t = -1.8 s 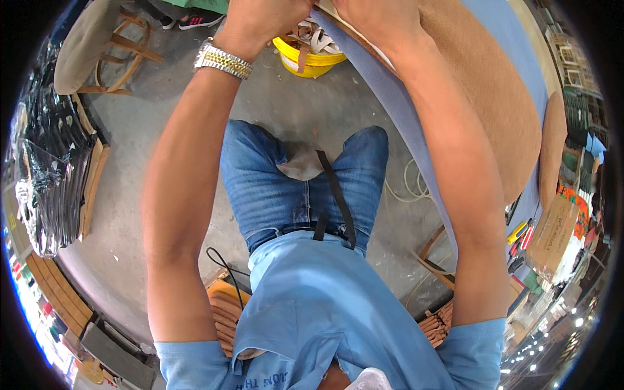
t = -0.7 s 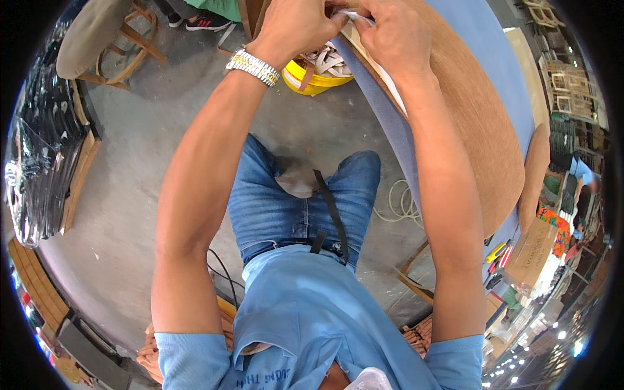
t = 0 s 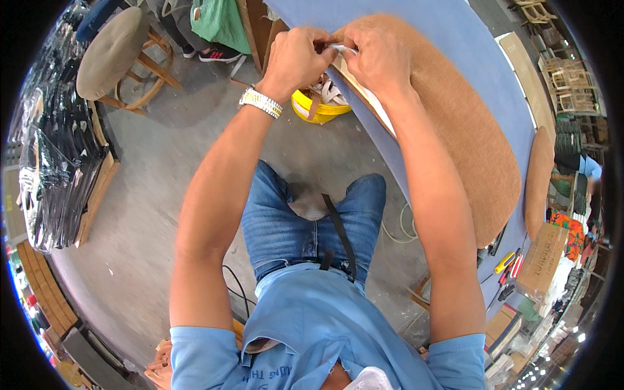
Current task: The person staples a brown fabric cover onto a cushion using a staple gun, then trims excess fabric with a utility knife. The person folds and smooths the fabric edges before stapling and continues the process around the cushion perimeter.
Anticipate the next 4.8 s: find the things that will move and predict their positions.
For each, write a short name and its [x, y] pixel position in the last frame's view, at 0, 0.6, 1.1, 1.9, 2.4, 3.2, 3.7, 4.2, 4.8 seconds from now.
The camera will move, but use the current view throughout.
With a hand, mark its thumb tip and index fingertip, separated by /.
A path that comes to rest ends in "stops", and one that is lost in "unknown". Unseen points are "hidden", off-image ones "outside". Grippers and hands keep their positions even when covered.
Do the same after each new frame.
brown fabric-covered cushion: [447, 122] [436, 110] [423, 116] [410, 133] [436, 125] [471, 104] [479, 119] [461, 129] [430, 108]
left hand: [332, 50]/[328, 40] [332, 29]/[336, 31] [348, 45]/[337, 48] [357, 51]/[340, 58] [362, 38]/[341, 34] [437, 79]/[432, 40] [447, 133]/[481, 108] [391, 176]/[446, 182] [350, 101]/[361, 70]
right hand: [349, 49]/[345, 42] [353, 63]/[350, 39] [332, 95]/[327, 74] [461, 207]/[453, 211] [497, 194]/[495, 194] [526, 129]/[514, 131] [513, 160]/[491, 152] [464, 173]/[458, 162] [426, 173]/[414, 173]

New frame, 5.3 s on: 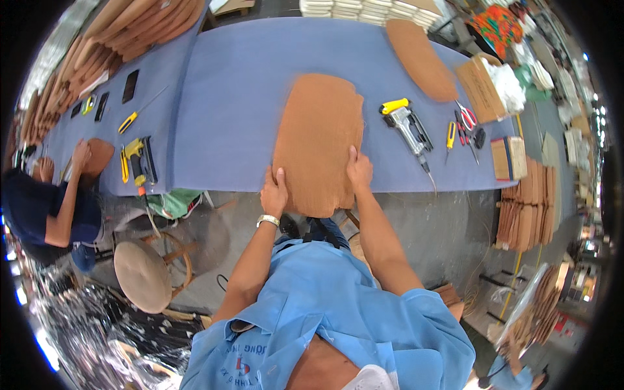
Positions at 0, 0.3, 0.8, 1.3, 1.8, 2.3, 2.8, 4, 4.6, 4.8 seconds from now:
brown fabric-covered cushion: [318, 143] [318, 144] [312, 107] [329, 116] [329, 112] [330, 98] [325, 101] [333, 105] [294, 125] [306, 127]
left hand: [283, 169]/[269, 168] [291, 168]/[283, 167] [327, 159]/[291, 133] [330, 68]/[317, 61] [314, 79]/[310, 75] [321, 91]/[311, 78] [328, 89]/[315, 77] [330, 84]/[321, 74] [245, 140]/[233, 116] [271, 146]/[256, 125]
right hand: [351, 147]/[353, 157] [353, 138]/[347, 141] [323, 78]/[331, 74] [337, 48]/[334, 51] [348, 104]/[330, 106] [352, 79]/[326, 79] [335, 63]/[327, 60] [338, 139]/[350, 104] [340, 100]/[333, 88] [354, 88]/[342, 96]

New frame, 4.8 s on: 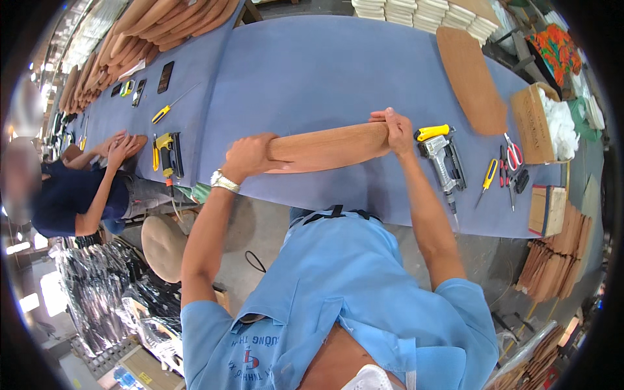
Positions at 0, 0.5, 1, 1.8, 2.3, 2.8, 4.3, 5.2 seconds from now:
brown fabric-covered cushion: [327, 148] [312, 151] [304, 149] [306, 160] [317, 157] [312, 156] [355, 125] [370, 113]
left hand: [287, 165]/[276, 139] [352, 164]/[336, 135] [350, 160]/[336, 133] [375, 170]/[363, 134] [258, 151]/[251, 148] [227, 150]/[249, 153] [349, 176]/[330, 148] [357, 180]/[342, 139]
right hand: [385, 108]/[373, 114] [378, 118]/[370, 121] [350, 157]/[339, 126] [386, 125]/[377, 123] [401, 128]/[388, 122] [406, 126]/[390, 124] [350, 107]/[366, 85] [406, 45]/[411, 48]

